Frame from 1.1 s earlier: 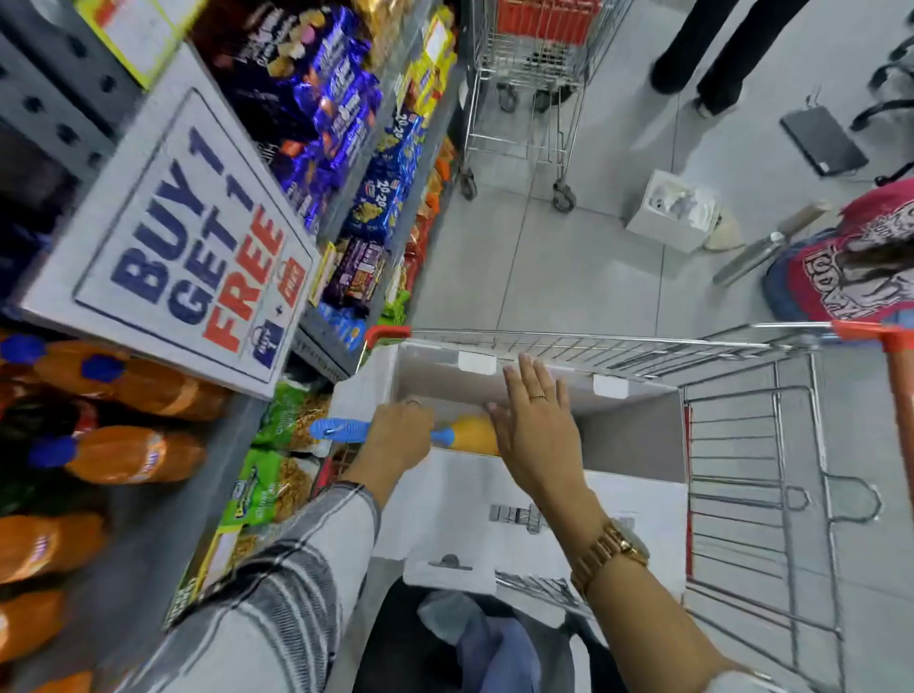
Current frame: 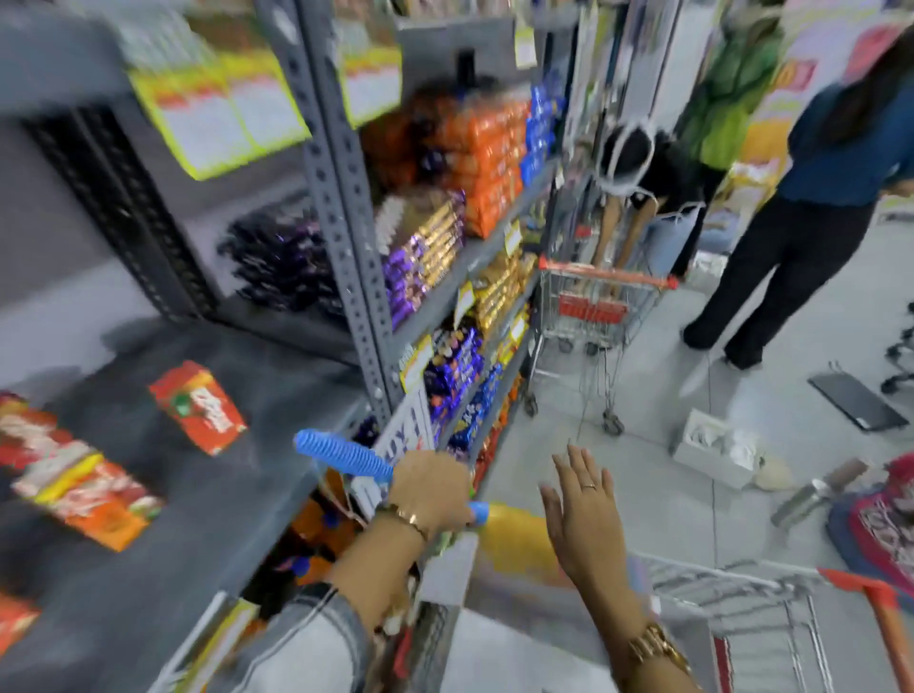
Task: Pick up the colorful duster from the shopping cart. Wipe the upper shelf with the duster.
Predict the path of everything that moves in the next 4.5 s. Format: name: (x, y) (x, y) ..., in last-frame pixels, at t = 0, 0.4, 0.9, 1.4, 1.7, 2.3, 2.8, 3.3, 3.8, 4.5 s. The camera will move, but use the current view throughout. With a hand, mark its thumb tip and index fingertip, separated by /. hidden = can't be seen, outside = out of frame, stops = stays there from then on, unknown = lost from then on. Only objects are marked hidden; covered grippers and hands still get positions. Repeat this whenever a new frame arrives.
rainbow duster with blue handle: (526, 546) (374, 309) hidden hidden hidden hidden hidden hidden hidden hidden
left hand: (465, 495)/(449, 482) (250, 190)/(250, 176) unknown
right hand: (544, 486)/(556, 455) (415, 201)/(453, 157) unknown

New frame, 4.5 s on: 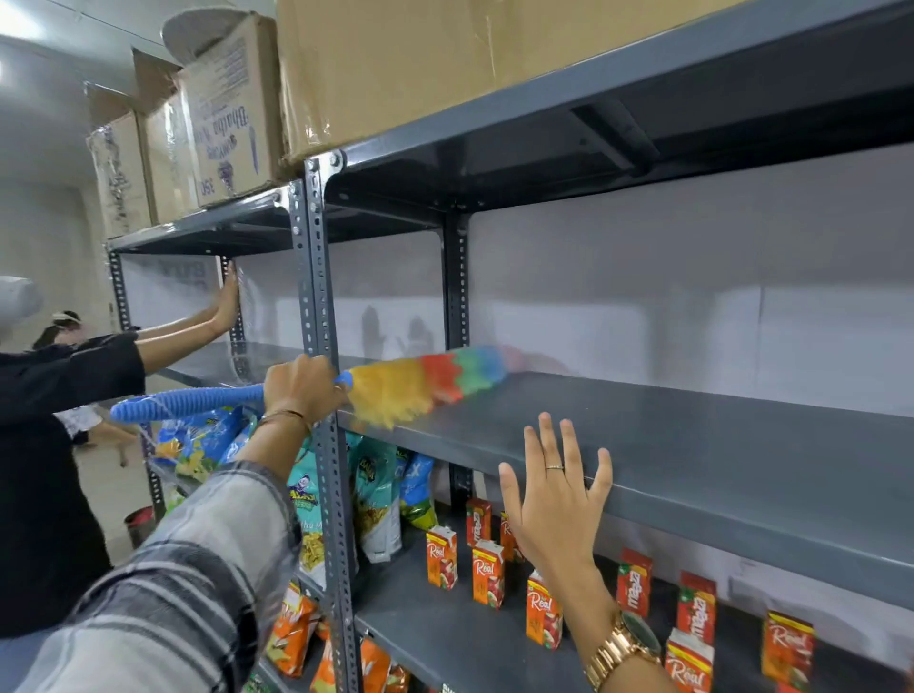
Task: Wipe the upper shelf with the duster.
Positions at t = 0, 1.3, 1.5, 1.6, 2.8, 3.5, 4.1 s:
rainbow duster with blue handle: (388, 390) (418, 385) (483, 411) (488, 402) (839, 457) outside outside
left hand: (344, 383)/(320, 387) (377, 378)/(369, 366) (422, 393)/(415, 388) (436, 387)/(427, 383) (741, 428)/(715, 433) outside outside
right hand: (510, 463)/(534, 439) (487, 458)/(515, 430) (509, 448)/(540, 416) (521, 441)/(555, 406) outside outside outside

